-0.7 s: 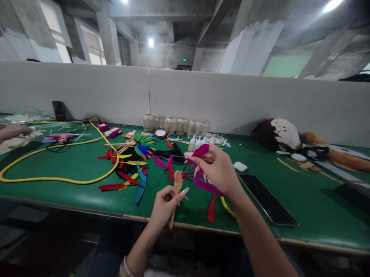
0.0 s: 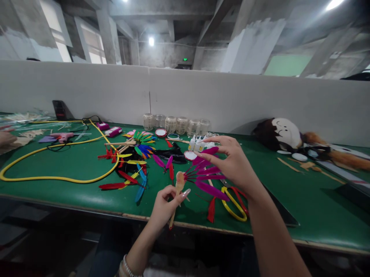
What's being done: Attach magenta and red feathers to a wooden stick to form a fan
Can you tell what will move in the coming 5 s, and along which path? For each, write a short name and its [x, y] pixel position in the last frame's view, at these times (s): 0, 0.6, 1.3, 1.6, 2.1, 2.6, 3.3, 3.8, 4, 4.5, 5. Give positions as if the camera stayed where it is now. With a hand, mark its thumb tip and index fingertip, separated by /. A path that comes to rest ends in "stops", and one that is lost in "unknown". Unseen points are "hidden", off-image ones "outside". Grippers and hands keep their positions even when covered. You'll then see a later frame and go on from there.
wooden stick with magenta feather fan: [180, 185] [180, 185] [180, 186] [181, 186] [181, 186] [172, 181] stops
magenta feather: [206, 155] [204, 153] [205, 155] [206, 155] [206, 155] [185, 146] [190, 148] stops
left hand: [187, 193]/[180, 202] [186, 193]/[179, 203] [187, 193]/[181, 203] [187, 193]/[180, 203] [187, 194]/[180, 203] [180, 187]/[177, 197] stops
right hand: [200, 154]/[201, 155] [200, 153]/[200, 156] [202, 154]/[204, 159] [203, 154]/[203, 159] [204, 152]/[203, 155] [216, 148]/[205, 153] [173, 166]/[166, 163] [171, 167]/[166, 165] [171, 167]/[167, 164] stops

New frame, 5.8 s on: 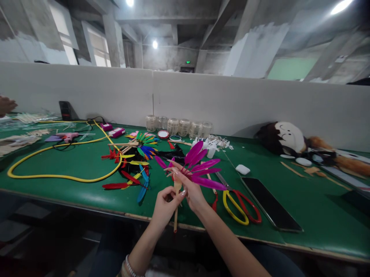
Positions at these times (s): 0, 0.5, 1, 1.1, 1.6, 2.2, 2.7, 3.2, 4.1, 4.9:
wooden stick with magenta feather fan: [177, 185] [176, 184] [176, 183] [176, 183] [176, 184] [176, 185] [166, 180] [152, 176] [153, 174] [176, 183]
magenta feather: [194, 152] [194, 152] [194, 152] [194, 152] [195, 152] [194, 152] [171, 144] [146, 146] [150, 143] [194, 150]
magenta feather: [172, 162] [172, 162] [172, 162] [172, 162] [172, 162] [172, 162] [172, 162] [172, 162] hidden [250, 118]
left hand: [185, 191]/[180, 200] [183, 190]/[178, 199] [183, 190]/[178, 199] [183, 190]/[178, 198] [183, 190]/[178, 199] [184, 191]/[180, 199] [172, 183]/[173, 189] [157, 178]/[159, 178] [159, 178]/[160, 175] [185, 187]/[179, 197]
right hand: [176, 170]/[171, 162] [181, 168]/[174, 159] [184, 169]/[174, 160] [185, 169]/[174, 160] [183, 168]/[176, 160] [182, 169]/[175, 160] [174, 188]/[170, 174] [177, 169]/[182, 180] unknown

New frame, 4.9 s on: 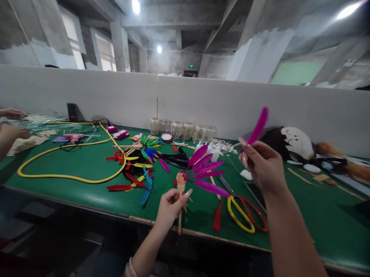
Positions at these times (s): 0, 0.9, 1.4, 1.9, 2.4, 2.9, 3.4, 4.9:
wooden stick with magenta feather fan: [181, 187] [187, 192] [187, 193] [188, 194] [190, 194] [190, 194] [190, 194] [192, 197]
magenta feather: [198, 155] [204, 160] [208, 162] hidden hidden hidden hidden hidden
magenta feather: [258, 127] [215, 174] [215, 169] stops
left hand: [189, 192]/[184, 202] [195, 198]/[190, 207] [196, 200]/[189, 209] [197, 201]/[191, 210] [197, 202]/[193, 212] [197, 202]/[193, 211] [197, 202]/[192, 212] [199, 204]/[196, 212]
right hand: [239, 145]/[239, 147] [200, 179]/[196, 182] [200, 174]/[197, 178] [200, 172]/[199, 178] [200, 169]/[214, 182] [199, 169]/[218, 183] [200, 169]/[224, 179] [211, 164]/[214, 167]

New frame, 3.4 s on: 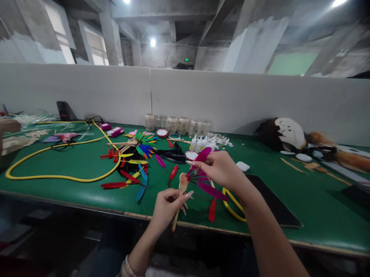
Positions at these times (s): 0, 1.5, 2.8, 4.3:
right hand: [192, 161]/[215, 169] [202, 155]/[205, 158] [196, 160]/[199, 163] [195, 162]/[200, 164]

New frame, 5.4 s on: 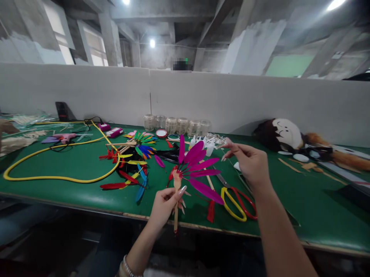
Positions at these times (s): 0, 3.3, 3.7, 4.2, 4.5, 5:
magenta feather: [182, 149] [174, 148] [167, 148] [184, 152] [188, 153] [189, 154]
magenta feather: [159, 161] hidden [233, 129] [205, 149] [196, 156] [196, 161]
left hand: [183, 189]/[185, 200] [181, 187]/[178, 195] [182, 187]/[180, 192] [186, 190]/[189, 196] stops
right hand: [228, 143]/[222, 147] [194, 155]/[195, 159] [223, 141]/[222, 145] [191, 161]/[189, 171] [183, 168]/[187, 176] [187, 172]/[185, 180]

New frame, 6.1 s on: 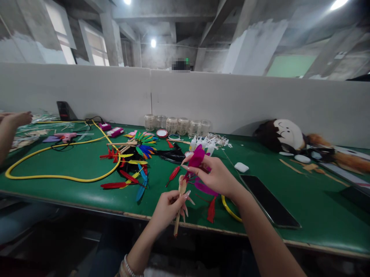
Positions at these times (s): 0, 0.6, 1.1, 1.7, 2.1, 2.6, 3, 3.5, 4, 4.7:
right hand: [189, 168]/[182, 161] [189, 171]/[181, 166] [191, 167]/[183, 158] [191, 166]/[183, 157] [189, 172]/[180, 165] [191, 165]/[183, 158] [190, 165]/[183, 157] [190, 167]/[182, 160] [190, 165]/[184, 158] [192, 163]/[200, 168]

